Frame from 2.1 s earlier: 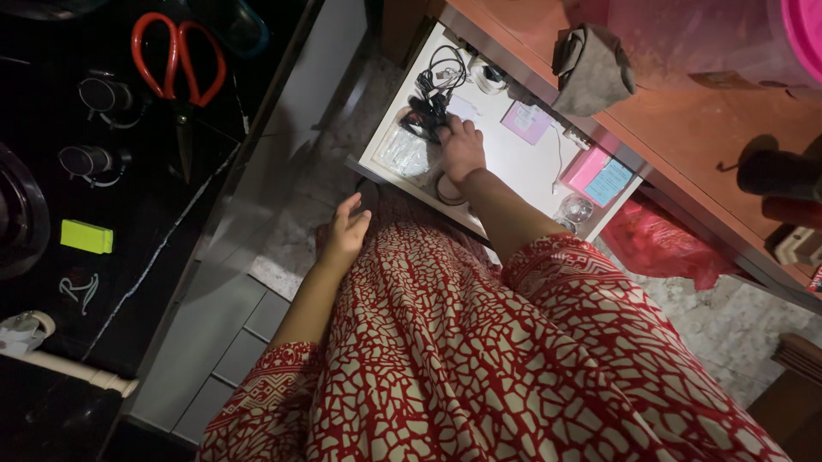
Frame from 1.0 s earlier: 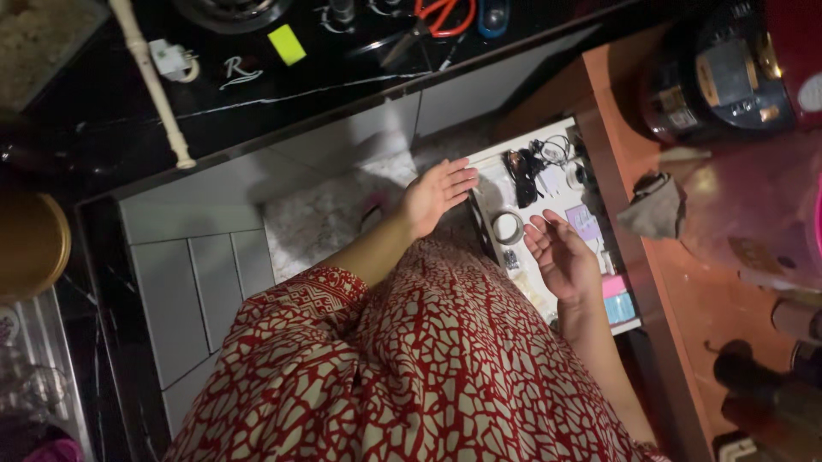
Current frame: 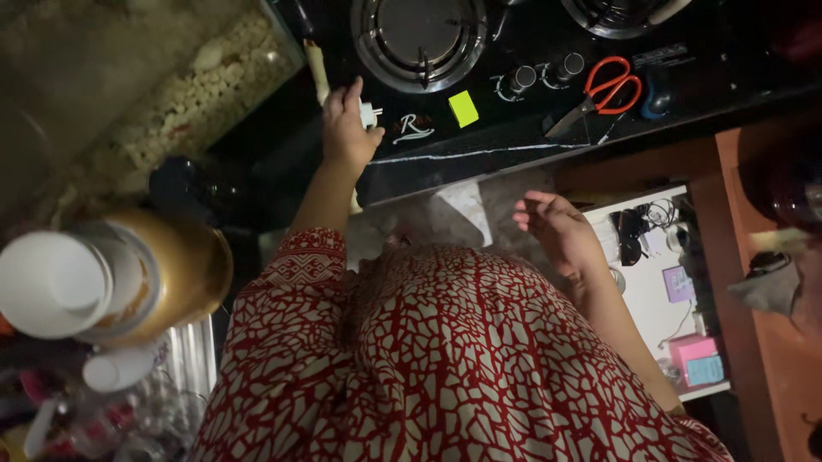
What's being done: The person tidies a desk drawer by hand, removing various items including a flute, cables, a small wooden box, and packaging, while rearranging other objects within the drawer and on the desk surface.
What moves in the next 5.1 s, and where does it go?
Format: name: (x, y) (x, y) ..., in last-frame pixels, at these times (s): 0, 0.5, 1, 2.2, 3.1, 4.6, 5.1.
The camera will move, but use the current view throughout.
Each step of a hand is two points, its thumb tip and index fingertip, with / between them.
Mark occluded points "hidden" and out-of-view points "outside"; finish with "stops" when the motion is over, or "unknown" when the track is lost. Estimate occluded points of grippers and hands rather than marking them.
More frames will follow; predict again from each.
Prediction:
cream recorder flute: (321, 87) (321, 87) (321, 87) (394, 167) (608, 231) (642, 296) (639, 279)
small cream tape roll: (375, 140) (395, 108) (426, 150) (567, 255) (601, 281) (581, 271) (581, 271)
white plug adapter: (367, 115) (377, 98) (404, 134) (365, 172) (565, 251) (572, 261) (568, 254)
left hand: (380, 128)/(354, 78) (387, 97)/(388, 84) (416, 135)/(415, 124) (411, 191)/(388, 161) (649, 300)/(663, 260) (668, 313)/(673, 278) (673, 310)/(680, 276)
right hand: (546, 204)/(531, 195) (525, 196)/(517, 179) (437, 142)/(437, 128) (611, 263)/(611, 261) (663, 309)/(665, 311) (707, 374)/(711, 365) (726, 378)/(738, 374)

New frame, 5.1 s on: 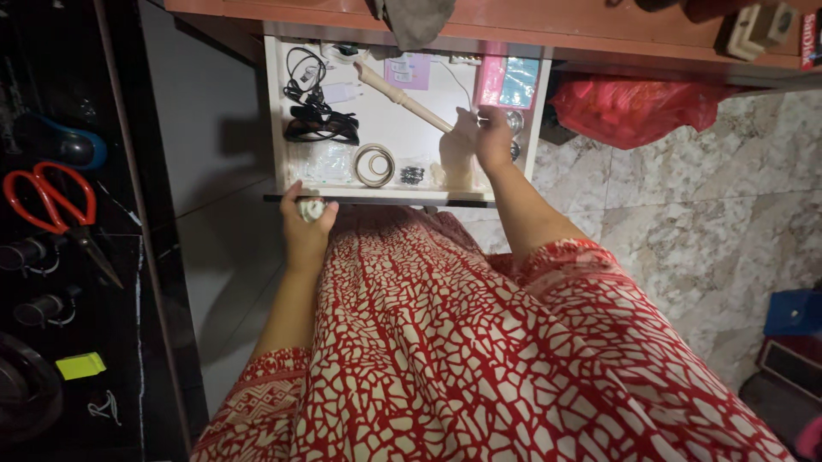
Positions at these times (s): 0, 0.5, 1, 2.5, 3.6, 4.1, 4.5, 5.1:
white plug adapter: (310, 209) (392, 165) (420, 173) (398, 133) stops
red-handled scissors: (69, 225) (69, 225) (69, 225) (69, 225) outside outside outside (119, 248)
black and blue computer mouse: (62, 141) (62, 141) (62, 141) (62, 141) (62, 141) (62, 141) (57, 133) (375, 161)
left hand: (334, 206)/(300, 183) (385, 169)/(386, 140) (427, 188)/(413, 143) (195, 265)/(165, 257) (31, 213)/outside (10, 262)/outside outside (181, 252)/(117, 212)
right hand: (476, 127)/(478, 113) (479, 166)/(474, 154) (426, 181)/(421, 163) (363, 176)/(356, 171) (238, 229)/(238, 218) (155, 204)/(153, 188) (14, 185)/outside (344, 184)/(364, 158)

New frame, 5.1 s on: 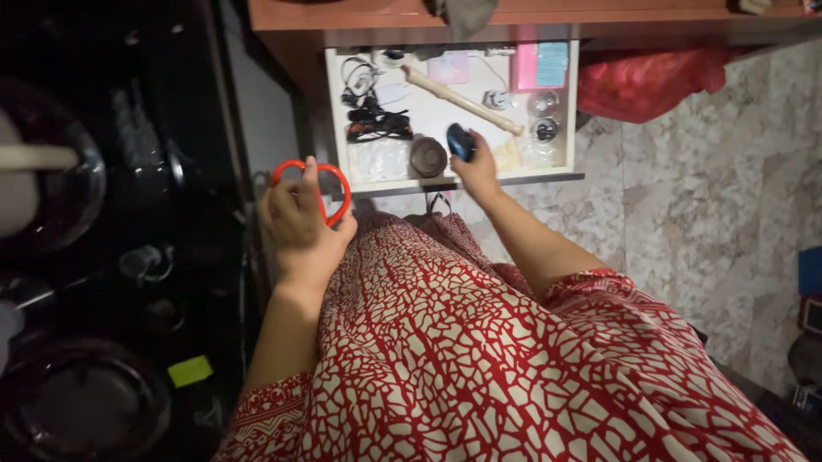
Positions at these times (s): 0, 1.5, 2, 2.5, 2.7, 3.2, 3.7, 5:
red-handled scissors: (311, 199) (441, 158) (462, 140) (452, 134) (450, 137) (451, 149) stops
black and blue computer mouse: (460, 142) (471, 101) stops
left hand: (345, 212)/(309, 162) (446, 184)/(464, 134) (459, 195)/(487, 157) (435, 216)/(444, 185) (429, 222)/(430, 192) (365, 214)/(343, 194) (224, 378)/(178, 388) (223, 323)/(216, 318)
right hand: (451, 157)/(467, 130) (472, 152)/(456, 152) (483, 170)/(479, 157) (467, 161)/(462, 163) (482, 164)/(479, 158) (471, 159)/(453, 153) (365, 260)/(346, 255) (388, 240)/(377, 230)

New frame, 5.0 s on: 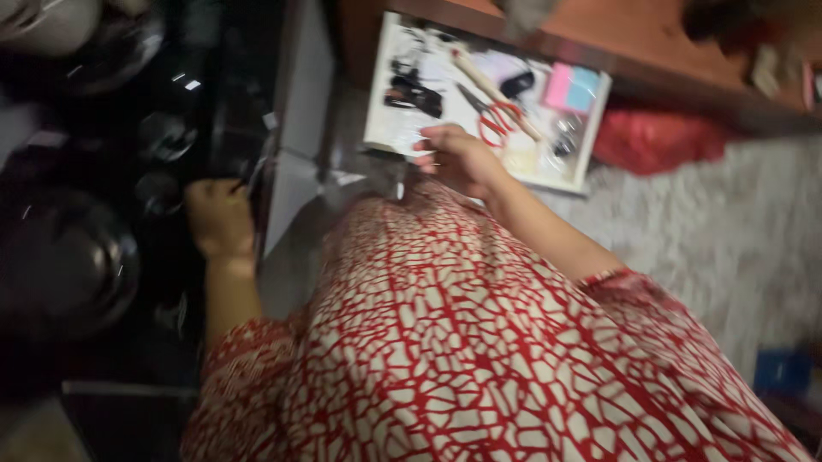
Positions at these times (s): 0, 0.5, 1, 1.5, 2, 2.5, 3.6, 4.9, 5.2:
neon yellow sticky note pad: hidden (417, 151) (468, 123) (453, 110) (476, 100) (464, 112) (619, 170) (758, 158) (764, 160)
small black round disc: hidden (406, 170) (485, 168) (477, 136) stops
left hand: (240, 190)/(235, 182) (431, 155)/(429, 151) (484, 126)/(483, 122) (468, 110)/(465, 107) (482, 76)/(485, 84) (465, 81)/(480, 97) (626, 154)/(632, 155) (762, 142)/(766, 144) (761, 145)/(769, 143)
right hand: (435, 140)/(425, 133) (466, 167)/(458, 145) (545, 151)/(539, 147) (551, 119)/(548, 116) (572, 129)/(560, 124) (593, 178)/(579, 165) (699, 288)/(689, 272) outside/(821, 204) outside/(816, 157)

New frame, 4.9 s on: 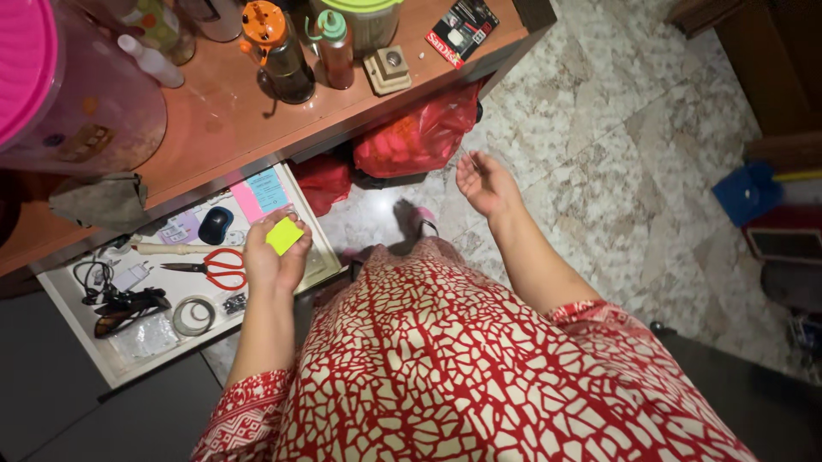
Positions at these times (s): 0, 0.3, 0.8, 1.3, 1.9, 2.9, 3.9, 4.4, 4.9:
neon yellow sticky note pad: (284, 235) (291, 232) (328, 228) (372, 195) (410, 177) (462, 126) (415, 178) (349, 216) (296, 271)
SanDisk memory card package: (462, 30) (462, 30) (462, 30) (462, 30) (501, 14) (516, 43) (419, 140) (374, 187) (294, 241)
left hand: (270, 221)/(283, 213) (273, 224)/(283, 212) (310, 221)/(315, 211) (356, 189)/(359, 177) (394, 171)/(398, 158) (473, 105)/(476, 104) (435, 153)/(429, 152) (359, 196)/(356, 194) (272, 262)/(282, 254)
right hand: (480, 153)/(475, 155) (470, 86)/(465, 93) (469, 64)/(465, 71) (516, 53)/(514, 54) (507, 43)/(502, 50) (572, 54)/(576, 47) (438, 149)/(428, 143) (396, 192)/(385, 186) (322, 220)/(322, 223)

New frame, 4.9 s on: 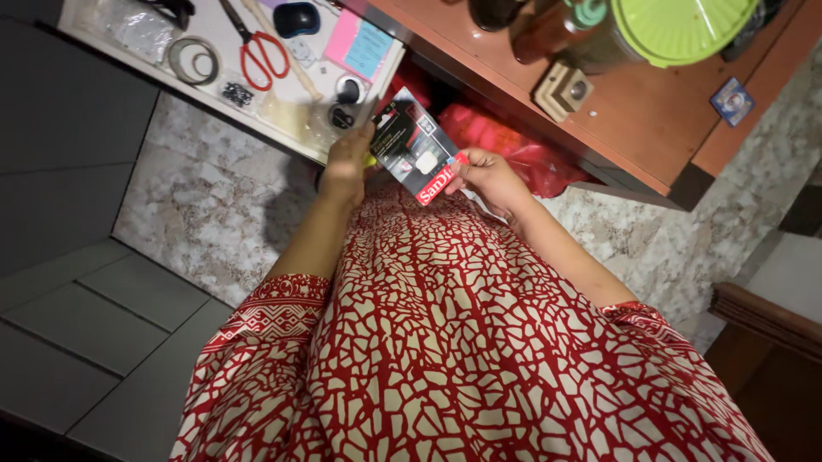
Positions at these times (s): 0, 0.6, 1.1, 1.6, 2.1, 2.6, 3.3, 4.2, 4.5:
neon yellow sticky note pad: (370, 160) (281, 112) (230, 103) (226, 87) (258, 89) (310, 113) (359, 163) (314, 184) (251, 184)
SanDisk memory card package: (415, 146) (387, 57) (399, 12) (390, 16) (378, 63) stops
beige square socket box: (564, 91) (564, 91) (564, 91) (564, 91) (564, 91) (551, 142) (524, 134) (454, 120) (404, 118)
left hand: (369, 128)/(377, 131) (275, 86)/(291, 90) (218, 74)/(241, 78) (216, 58)/(239, 63) (254, 60)/(272, 66) (309, 85)/(327, 90) (356, 139)/(369, 137) (303, 165)/(319, 159) (235, 163)/(253, 158)
right hand: (454, 166)/(448, 165) (413, 95)/(404, 90) (412, 44)/(408, 40) (389, 46)/(392, 35) (412, 95)/(410, 90) (547, 150)/(571, 143) (541, 146)/(546, 132) (446, 117)/(421, 119) (362, 112)/(337, 116)

